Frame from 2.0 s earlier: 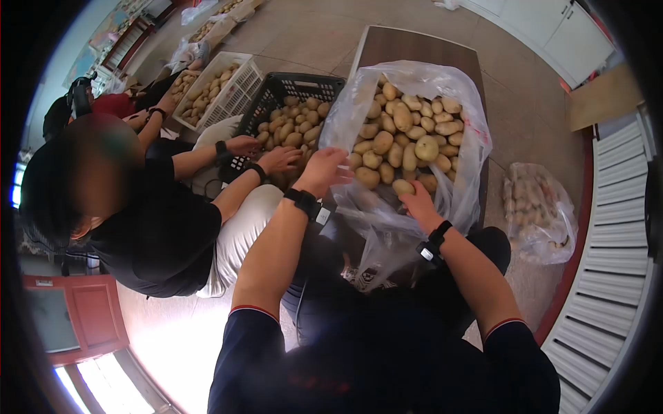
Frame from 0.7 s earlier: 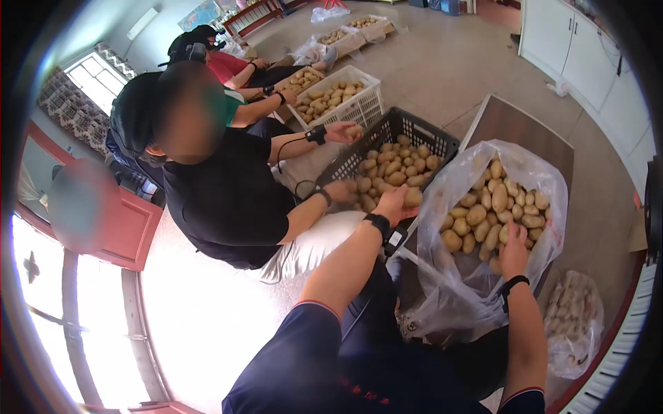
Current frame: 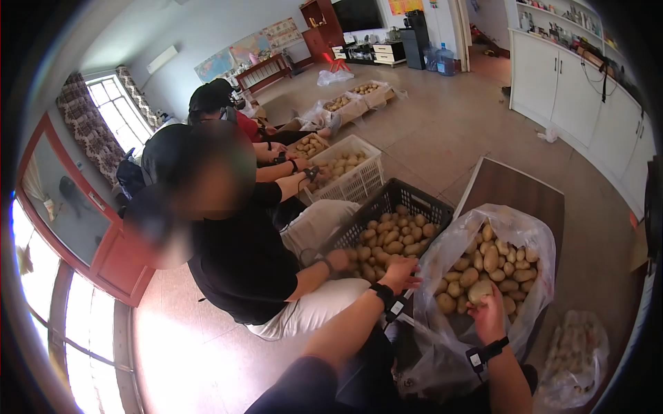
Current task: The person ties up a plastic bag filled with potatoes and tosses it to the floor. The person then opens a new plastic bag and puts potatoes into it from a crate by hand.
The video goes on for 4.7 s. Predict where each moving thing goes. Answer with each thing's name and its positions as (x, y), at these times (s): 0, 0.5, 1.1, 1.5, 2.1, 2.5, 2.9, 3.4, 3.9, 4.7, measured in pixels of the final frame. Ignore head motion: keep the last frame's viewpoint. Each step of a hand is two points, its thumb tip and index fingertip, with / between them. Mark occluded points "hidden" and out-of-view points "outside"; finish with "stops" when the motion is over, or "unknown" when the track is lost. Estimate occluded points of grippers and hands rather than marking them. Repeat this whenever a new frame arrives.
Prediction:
yellow-brown potato: (480, 292) (446, 292) (402, 262) (396, 262) hidden hidden hidden hidden hidden hidden
yellow-brown potato: hidden hidden hidden (492, 293) (463, 295) (452, 291) (424, 268) (402, 262) hidden hidden
left hand: (413, 260)/(414, 262) (452, 273)/(457, 285) (398, 251)/(402, 254) (394, 267)/(393, 259) (441, 282)/(439, 281) (450, 284)/(450, 284) (422, 266)/(426, 266) (395, 255)/(398, 257) (392, 271)/(375, 272) (442, 279)/(442, 279)
right hand: (484, 298)/(486, 284) (458, 295)/(459, 292) (481, 308)/(491, 290) (487, 302)/(497, 288) (465, 300)/(471, 293) (460, 299)/(463, 291) (482, 313)/(489, 307) (480, 322)/(491, 309) (482, 327)/(492, 314) (465, 317)/(468, 302)

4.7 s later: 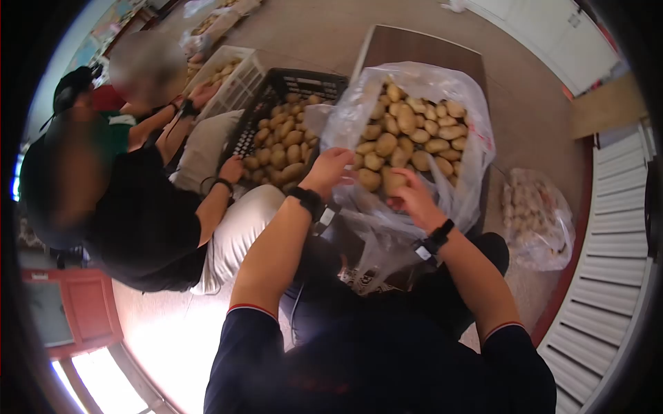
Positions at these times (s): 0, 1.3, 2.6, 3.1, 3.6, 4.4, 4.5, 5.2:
yellow-brown potato: (394, 181) (316, 149) hidden hidden hidden hidden hidden hidden
yellow-brown potato: hidden (440, 164) (385, 171) (363, 168) (340, 149) (294, 171) (294, 171) hidden
yellow-brown potato: hidden hidden hidden hidden (464, 172) (457, 174) (457, 172) (385, 173)
left hand: (350, 153)/(352, 155) (314, 136)/(319, 142) (375, 156)/(374, 161) (363, 150)/(365, 154) (334, 135)/(340, 139) (272, 149)/(276, 150) (284, 163)/(275, 157) (369, 156)/(375, 164)
right hand: (395, 191)/(393, 173) (444, 174)/(447, 161) (397, 172)/(391, 170) (441, 167)/(444, 161) (459, 178)/(470, 170) (460, 176)/(465, 170) (462, 175)/(467, 168) (393, 177)/(392, 161)

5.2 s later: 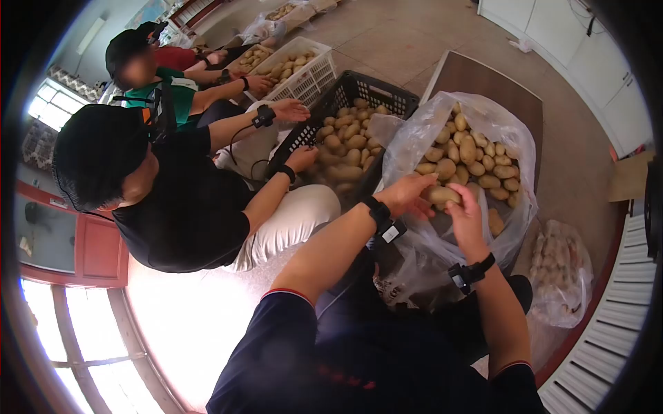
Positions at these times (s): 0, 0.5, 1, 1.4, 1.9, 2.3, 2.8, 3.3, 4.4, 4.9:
yellow-brown potato: (443, 197) (406, 169) (355, 172) hidden hidden hidden hidden hidden hidden hidden
oblong yellow-brown potato: (495, 221) (495, 221) (492, 216) (491, 218) (495, 210) (483, 209) (439, 203) (411, 188) hidden hidden
left hand: (433, 177)/(435, 186) (402, 157)/(404, 158) (349, 150)/(352, 148) (380, 142)/(384, 137) (499, 412)/outside (513, 272)/(533, 248) (437, 189)/(432, 188) (413, 172)/(415, 179) (351, 146)/(352, 145) (375, 148)/(375, 146)
right hand: (450, 202)/(452, 186) (465, 214)/(467, 201) (491, 220)/(499, 208) (486, 226)/(500, 212) (489, 213)/(507, 204) (479, 212)/(490, 205) (452, 195)/(437, 203) (437, 193)/(427, 210) (435, 226)/(430, 215) (421, 229)/(415, 207)

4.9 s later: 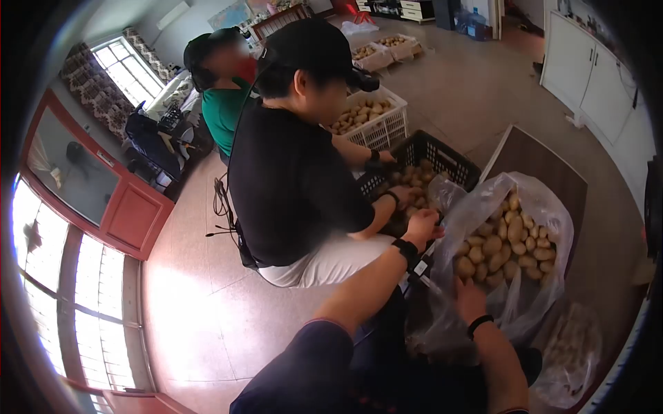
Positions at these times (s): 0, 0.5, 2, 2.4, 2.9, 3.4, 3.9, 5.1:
yellow-brown potato: hidden hidden (469, 267) (469, 267) (470, 280) (482, 280) (465, 267) hidden
left hand: (438, 214)/(437, 212) (436, 216)/(435, 217) (420, 213)/(424, 213) (415, 211)/(418, 209) (418, 210)/(418, 210) (468, 244)/(464, 247) (479, 254)/(476, 260) (457, 221)/(450, 220)
right hand: (459, 295)/(458, 275) (474, 292)/(483, 279) (469, 279)/(470, 268) (467, 279)/(467, 269) (468, 291)/(470, 276) (481, 282)/(484, 273) (476, 268)/(469, 264) (469, 263)/(474, 252)

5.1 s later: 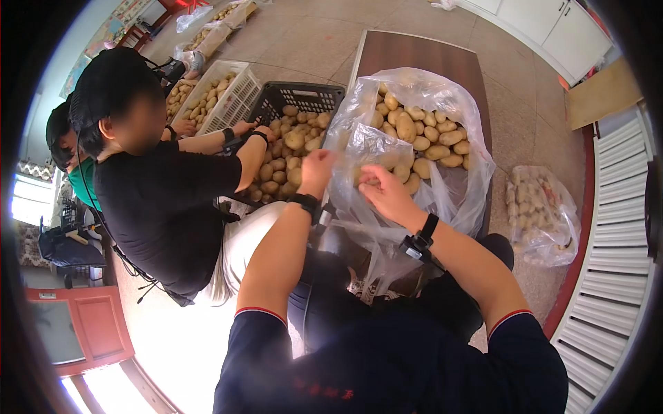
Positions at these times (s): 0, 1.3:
left hand: (332, 152)/(327, 153) (312, 156)/(307, 159)
right hand: (362, 189)/(363, 174) (336, 161)/(338, 152)

